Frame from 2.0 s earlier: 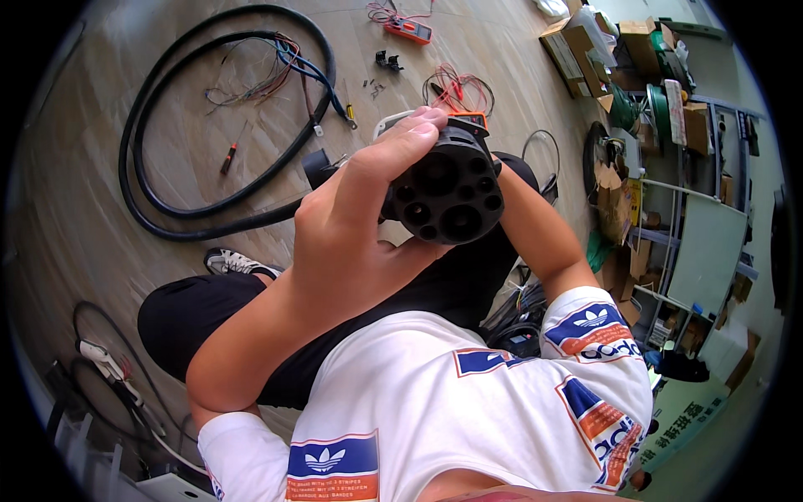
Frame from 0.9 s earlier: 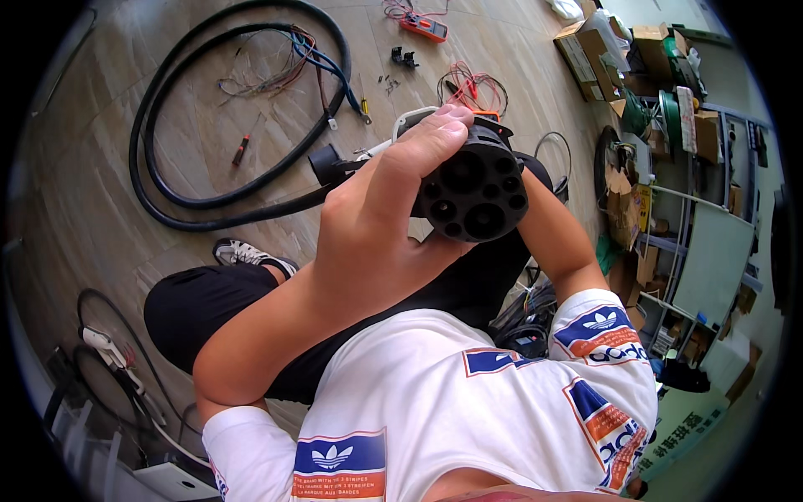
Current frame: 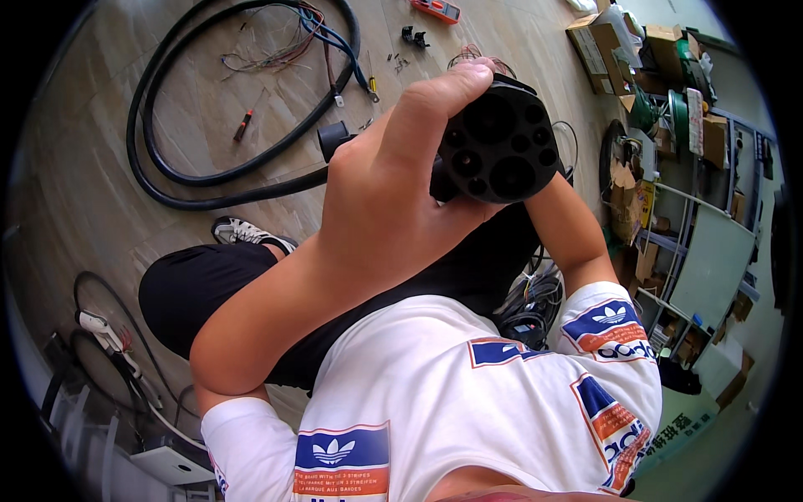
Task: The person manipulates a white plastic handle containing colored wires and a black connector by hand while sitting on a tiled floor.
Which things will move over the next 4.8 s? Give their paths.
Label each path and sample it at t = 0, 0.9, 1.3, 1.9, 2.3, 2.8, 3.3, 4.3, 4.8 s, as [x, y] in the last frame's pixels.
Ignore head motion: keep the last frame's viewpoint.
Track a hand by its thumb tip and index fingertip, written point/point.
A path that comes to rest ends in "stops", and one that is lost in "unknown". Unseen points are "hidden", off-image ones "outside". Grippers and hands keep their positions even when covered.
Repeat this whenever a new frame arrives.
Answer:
white charging handle with black connector and colored wires: [492, 138] [480, 138] [375, 86] [307, 99] [272, 102] [235, 105] [216, 124] [200, 133] [215, 116]
left hand: [498, 181]/[480, 67] [492, 181]/[469, 66] [383, 81]/outside [153, 48]/[171, 30] [111, 72]/[134, 40] [83, 93]/[123, 47] [68, 103]/[113, 53] [72, 82]/[103, 54] [76, 79]/[107, 50]
right hand: [453, 162]/[439, 133] [445, 158]/[433, 135] [423, 158]/[411, 139] [396, 177]/[386, 161] [378, 203]/[353, 186] [370, 228]/[340, 204] [364, 268]/[338, 234] [363, 296]/[317, 227] [368, 269]/[318, 200]

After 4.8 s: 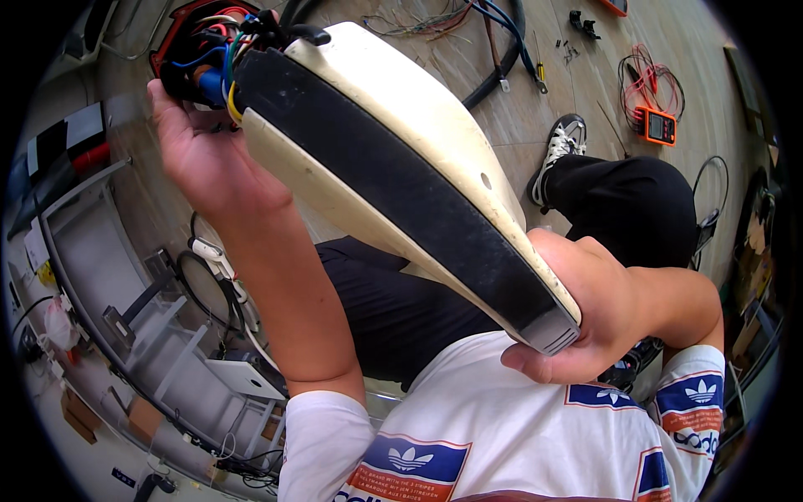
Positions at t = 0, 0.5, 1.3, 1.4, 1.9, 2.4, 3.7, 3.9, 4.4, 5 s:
white charging handle with black connector and colored wires: [364, 157] [375, 135] [378, 137] [380, 132] [480, 98] [490, 107] [488, 74] [476, 86] [472, 92] [476, 109]
left hand: [152, 87]/[196, 38] [152, 94]/[194, 44] [145, 104]/[189, 55] [143, 114]/[194, 55] [249, 83]/[233, 52] [245, 92]/[230, 53] [324, 73]/[251, 23] [340, 70]/[243, 28] [340, 78]/[226, 49] [345, 78]/[242, 43]
right hand: [514, 368]/[489, 294] [520, 337]/[517, 285] [528, 335]/[511, 274] [539, 331]/[523, 268] [595, 241]/[584, 207] [591, 254]/[581, 221] [599, 222]/[595, 197] [593, 240]/[588, 213] [595, 245]/[583, 217] [587, 253]/[580, 233]

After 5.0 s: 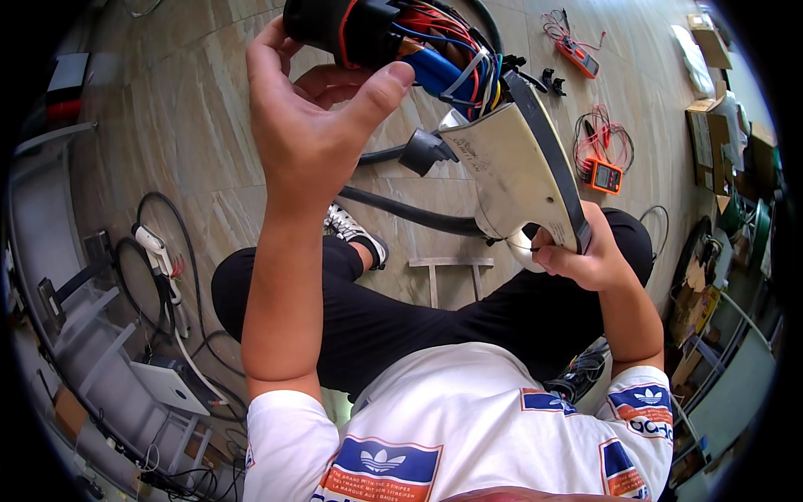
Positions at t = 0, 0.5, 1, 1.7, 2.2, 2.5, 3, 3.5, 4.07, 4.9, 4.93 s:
white charging handle with black connector and colored wires: [483, 123] [459, 150] [460, 170] [443, 167] [393, 157] [388, 148] [389, 137] [386, 138] [395, 134] stops
left hand: [402, 70]/[315, 12] [379, 81]/[313, 25] [373, 87]/[311, 35] [338, 76]/[299, 36] [227, 46]/[279, 39] [228, 36]/[281, 34] [227, 36]/[294, 35] [238, 35]/[283, 38] [245, 29]/[283, 33] [237, 35]/[283, 28] [235, 35]/[282, 28]
right hand: [546, 258]/[540, 242] [525, 324]/[509, 286] [529, 337]/[510, 304] [523, 337]/[500, 298] [502, 352]/[483, 306] [491, 350]/[463, 294] [488, 341]/[457, 271] [489, 337]/[460, 276] [497, 334]/[478, 288] stops

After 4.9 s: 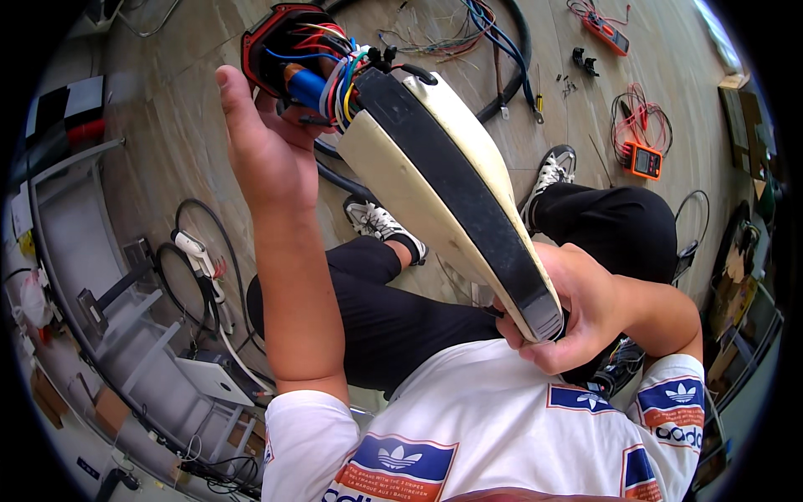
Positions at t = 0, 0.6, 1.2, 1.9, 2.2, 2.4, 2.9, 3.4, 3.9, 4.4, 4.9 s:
white charging handle with black connector and colored wires: [404, 157] [409, 139] [408, 140] [432, 186] [493, 173] [513, 176] [456, 205] [467, 200] [543, 180] [622, 235] [616, 280]
left hand: [224, 71]/[276, 49] [227, 73]/[268, 58] [232, 85]/[237, 55] [201, 132]/[266, 49] [292, 200]/[312, 58] [351, 231]/[329, 60] [239, 205]/[288, 71] [303, 259]/[299, 90] [497, 306]/[427, 94] [604, 333]/[673, 236] [591, 380]/[605, 382]
right hand: [524, 355]/[507, 313] [534, 339]/[502, 285] [531, 307]/[519, 262] [552, 309]/[531, 266] [580, 257]/[571, 232] [585, 248]/[578, 223] [560, 299]/[560, 274] [570, 273]/[574, 258] [600, 218]/[601, 193] [605, 189]/[608, 161] [607, 189]/[610, 174]

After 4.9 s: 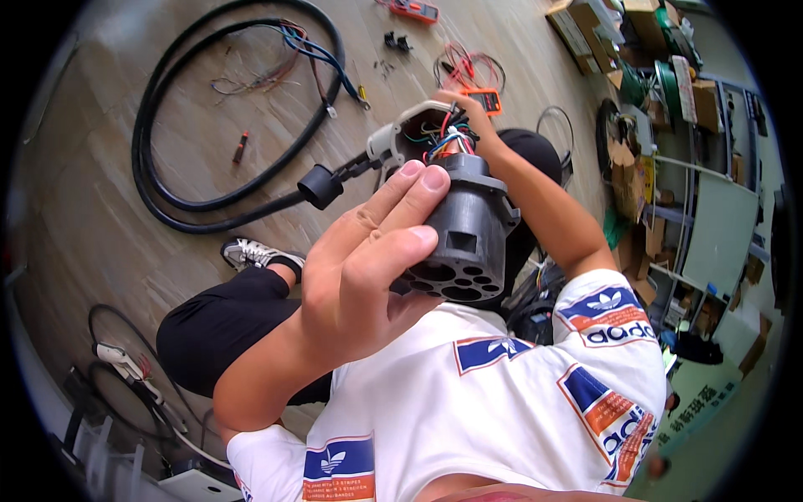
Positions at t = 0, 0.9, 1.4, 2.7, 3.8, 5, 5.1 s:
white charging handle with black connector and colored wires: [452, 182] [477, 174] [314, 109] [352, 133] [269, 209] stops
left hand: [454, 259]/[425, 223] [475, 269]/[482, 217] [192, 139]/[179, 81] [146, 109]/[188, 62] [132, 224]/[196, 134] [132, 251]/[188, 140] [130, 245]/[189, 139]
right hand: [428, 126]/[425, 113] [434, 124]/[431, 103] [399, 135]/[391, 110] [413, 190]/[343, 128] [359, 272]/[300, 193] [359, 281]/[297, 200] [356, 280]/[295, 199]

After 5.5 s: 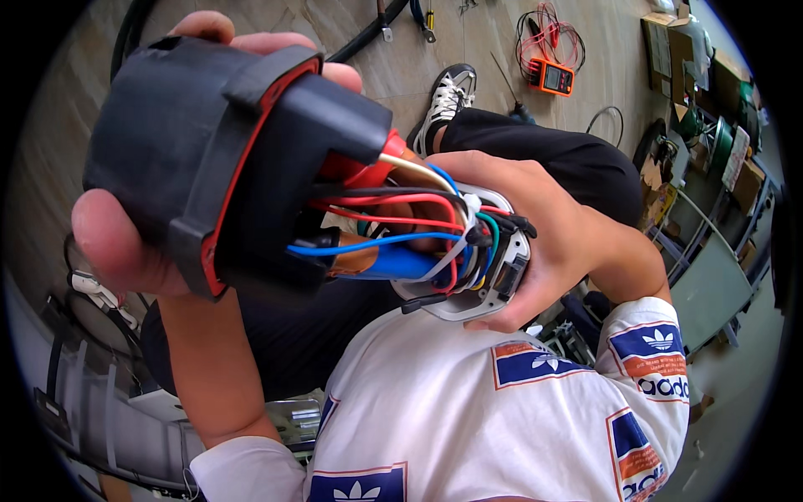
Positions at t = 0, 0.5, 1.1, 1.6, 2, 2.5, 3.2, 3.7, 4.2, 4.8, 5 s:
white charging handle with black connector and colored wires: [370, 220] [406, 263] [412, 248] [419, 221] [418, 217] [361, 190] [375, 216] [425, 219] [447, 220] [431, 199] [437, 184]
left hand: [74, 304]/[231, 19] [173, 453]/[179, 42] [128, 408]/[193, 15] [90, 344]/[194, 6] [57, 295]/[193, 21] [117, 394]/[209, 5] unknown
right hand: [476, 313]/[416, 177] [508, 365]/[424, 201] [519, 353]/[434, 180] [494, 311]/[424, 165] [500, 320]/[426, 167] [518, 308]/[465, 178] [520, 299]/[465, 167] [528, 337]/[445, 174] [511, 307]/[439, 162] [524, 318]/[440, 164] [520, 306]/[447, 154]

